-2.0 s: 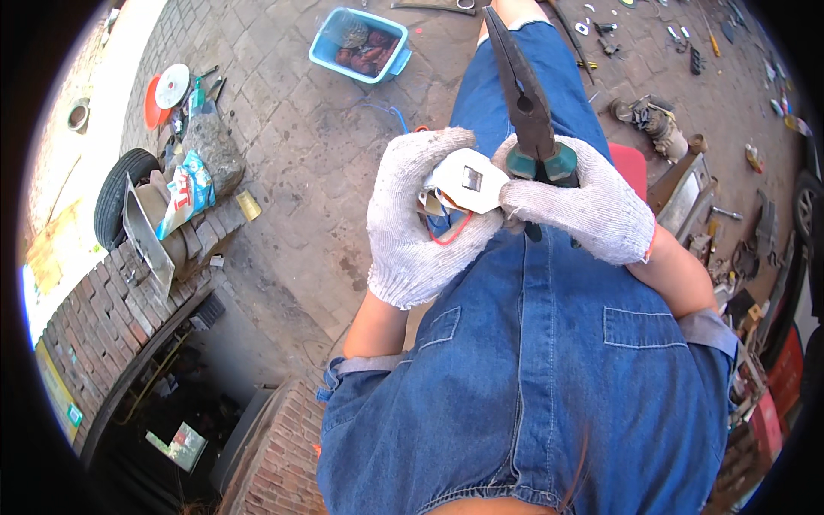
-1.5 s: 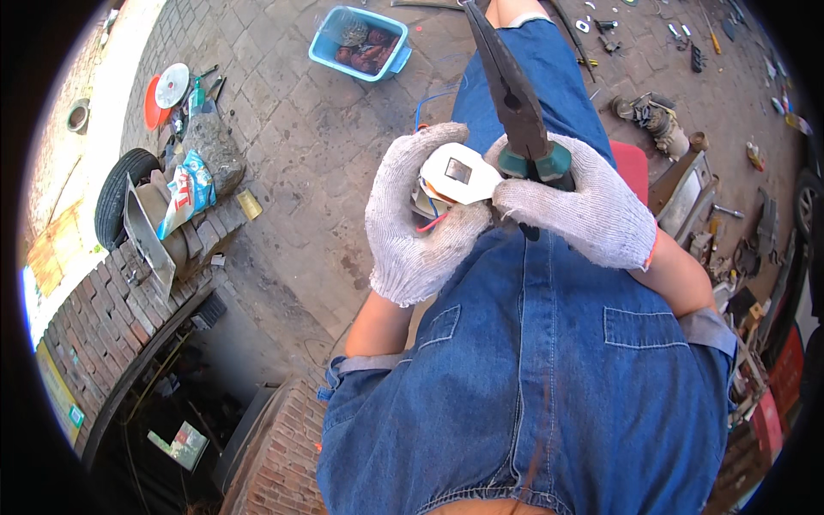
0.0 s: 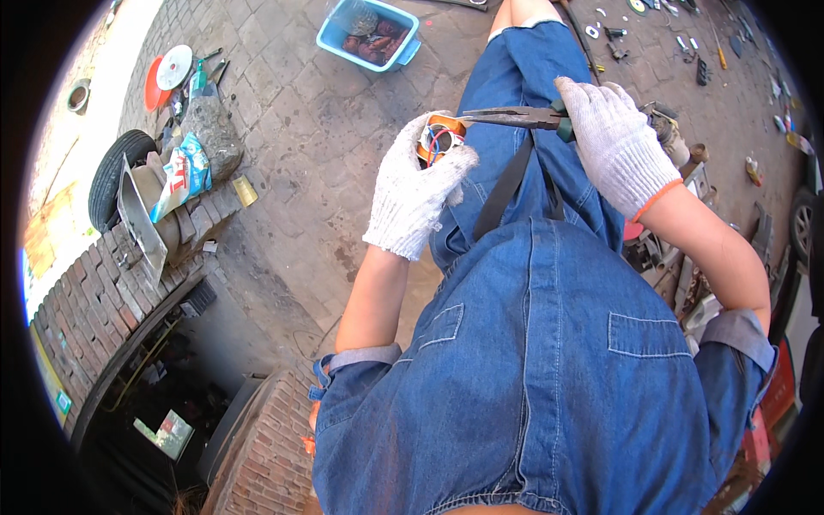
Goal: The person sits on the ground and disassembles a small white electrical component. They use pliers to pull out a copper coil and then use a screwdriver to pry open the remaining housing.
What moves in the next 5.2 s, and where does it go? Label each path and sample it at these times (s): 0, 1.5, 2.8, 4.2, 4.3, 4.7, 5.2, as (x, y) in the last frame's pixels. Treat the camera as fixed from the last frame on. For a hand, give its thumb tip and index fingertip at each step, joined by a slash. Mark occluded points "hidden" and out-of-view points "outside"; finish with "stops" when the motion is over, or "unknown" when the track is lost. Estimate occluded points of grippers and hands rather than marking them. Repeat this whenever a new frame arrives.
small motor with copper coils and white plastic housing: (440, 139) (422, 145) (418, 144) (423, 115) (423, 116) (405, 140) (415, 148)
long-nose pliers with green handles: (537, 118) (525, 172) (523, 123) (513, 100) (516, 101) (515, 144) (528, 168)
left hand: (473, 154)/(448, 125) (477, 161)/(435, 112) (445, 140)/(410, 123) (443, 117)/(408, 116) (445, 115)/(411, 116) (435, 137)/(410, 116) (460, 164)/(436, 129)
right hand: (588, 128)/(564, 81) (532, 212)/(537, 194) (571, 120)/(569, 89) (554, 89)/(555, 72) (553, 83)/(552, 60) (551, 170)/(559, 150) (549, 200)/(564, 186)

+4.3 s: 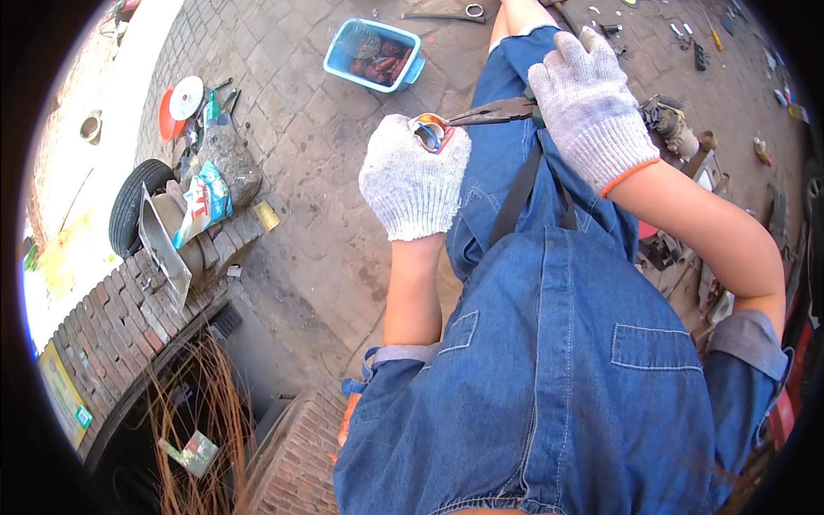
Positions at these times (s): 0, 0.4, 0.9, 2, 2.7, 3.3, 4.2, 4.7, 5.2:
small motor with copper coils and white plastic housing: (430, 133) (415, 156) (424, 163) (436, 155) (443, 139) (463, 211) (436, 108) (445, 96) (447, 106)
long-nose pliers with green handles: (516, 109) (520, 151) (534, 173) (548, 202) (548, 176) (550, 257) (532, 97) (506, 79) (510, 84)
left hand: (451, 130)/(418, 133) (442, 152)/(417, 134) (468, 175)/(442, 144) (484, 187)/(455, 112) (511, 169)/(430, 83) (445, 271)/(434, 136) (402, 79)/(426, 79) (410, 69)/(431, 77) (416, 76)/(437, 86)
right hand: (549, 87)/(545, 65) (557, 173)/(563, 153) (557, 202)/(571, 187) (576, 262)/(590, 271) (568, 190)/(577, 163) (573, 294)/(570, 265) (554, 119)/(554, 84) (528, 89)/(527, 51) (536, 91)/(537, 62)

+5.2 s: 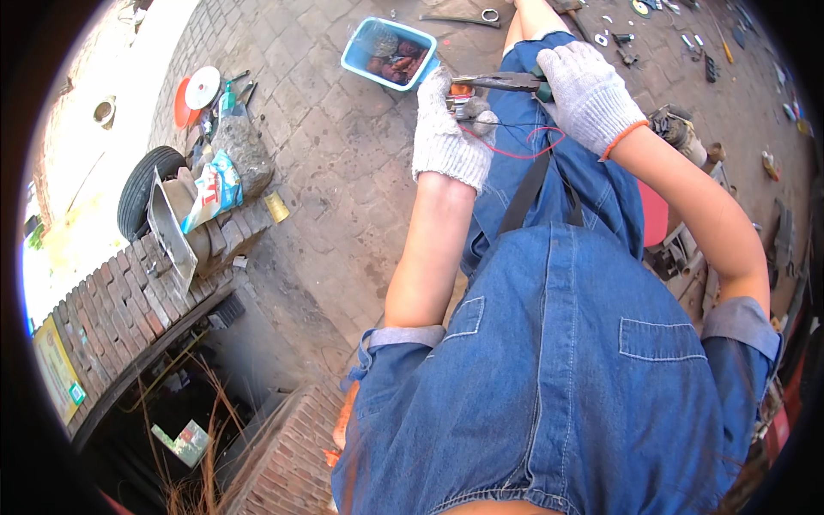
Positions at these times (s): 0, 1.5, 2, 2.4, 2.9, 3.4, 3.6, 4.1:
small motor with copper coils and white plastic housing: (461, 100) (495, 169) (504, 191) (514, 210) (534, 244) (518, 117) (508, 75) outside
long-nose pliers with green handles: (521, 82) (582, 217) (595, 236) (607, 238) (613, 252) (578, 128) (550, 93) (512, 44)
left hand: (432, 71)/(452, 81) (494, 189)/(509, 137) (538, 241)/(522, 162) (540, 275)/(532, 197) (523, 276)/(535, 215) (519, 100)/(511, 88) (500, 41)/(495, 38) (473, 1)/outside
right hand: (546, 90)/(548, 63) (592, 274)/(623, 288) (611, 289)/(638, 298) (625, 281)/(645, 278) (632, 288)/(655, 274) (583, 159)/(609, 173) (535, 105)/(557, 131) (491, 55)/(492, 82)

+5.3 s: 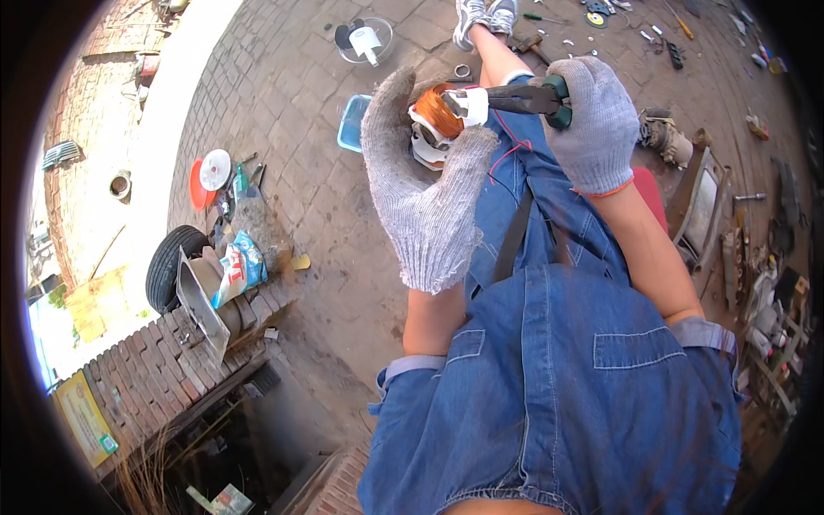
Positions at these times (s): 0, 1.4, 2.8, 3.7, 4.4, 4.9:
small motor with copper coils and white plastic housing: (439, 124) (471, 180) (499, 143) (533, 241) (489, 123) (483, 127)
long-nose pliers with green handles: (527, 99) (535, 233) (579, 157) (599, 152) (590, 138) (567, 219)
left hand: (493, 129)/(404, 83) (412, 155)/(458, 131) (455, 101)/(508, 111) (524, 205)/(569, 217) (522, 149)/(456, 73) (522, 178)/(464, 67)
right hand: (546, 94)/(555, 71) (535, 294)/(541, 289) (588, 185)/(594, 165) (609, 121)/(593, 86) (568, 149)/(583, 127) (569, 297)/(569, 300)

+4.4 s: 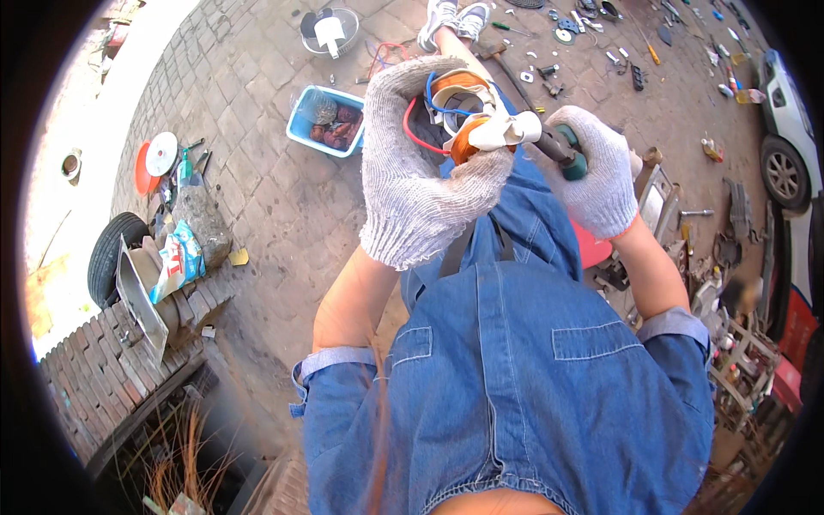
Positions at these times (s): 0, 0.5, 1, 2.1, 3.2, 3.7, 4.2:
small motor with copper coils and white plastic housing: (463, 118) (460, 121) (444, 75) (392, 92) (405, 100) (426, 97) (406, 87)
long-nose pliers with green handles: (555, 145) (532, 220) (532, 129) (497, 116) (489, 148) (500, 168) (499, 120)
left hand: (492, 147)/(439, 64) (493, 175)/(449, 60) (481, 92)/(430, 44) (438, 97)/(368, 72) (449, 110)/(397, 74) (462, 121)/(423, 68) (437, 105)/(382, 55)
right hand: (532, 154)/(549, 134) (534, 296)/(529, 299) (526, 164)/(514, 142) (504, 134)/(518, 104) (479, 183)/(490, 170) (493, 224)/(493, 209) (517, 146)/(528, 116)

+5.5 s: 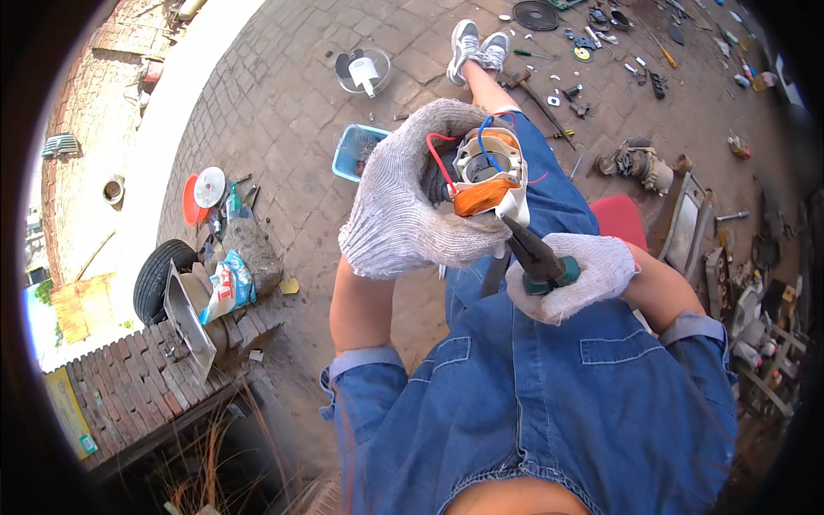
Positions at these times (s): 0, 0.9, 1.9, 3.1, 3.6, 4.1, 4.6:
small motor with copper coils and white plastic housing: (482, 173) (465, 100) (434, 112) (430, 137) (450, 159) (453, 151) (400, 190)
long-nose pliers with green handles: (538, 259) (534, 174) (521, 116) (503, 175) (548, 207) (540, 171) (591, 157)
left hand: (509, 235)/(479, 121) (495, 156)/(444, 61) (448, 112)/(413, 104) (448, 130)/(420, 120) (410, 191)/(432, 109) (425, 140)/(460, 129) (379, 179)/(401, 170)
right hand: (544, 326)/(533, 311) (524, 219)/(517, 195) (532, 138)/(546, 106) (501, 205)/(508, 192) (586, 270)/(569, 285) (536, 200)/(523, 222) (583, 175)/(587, 175)

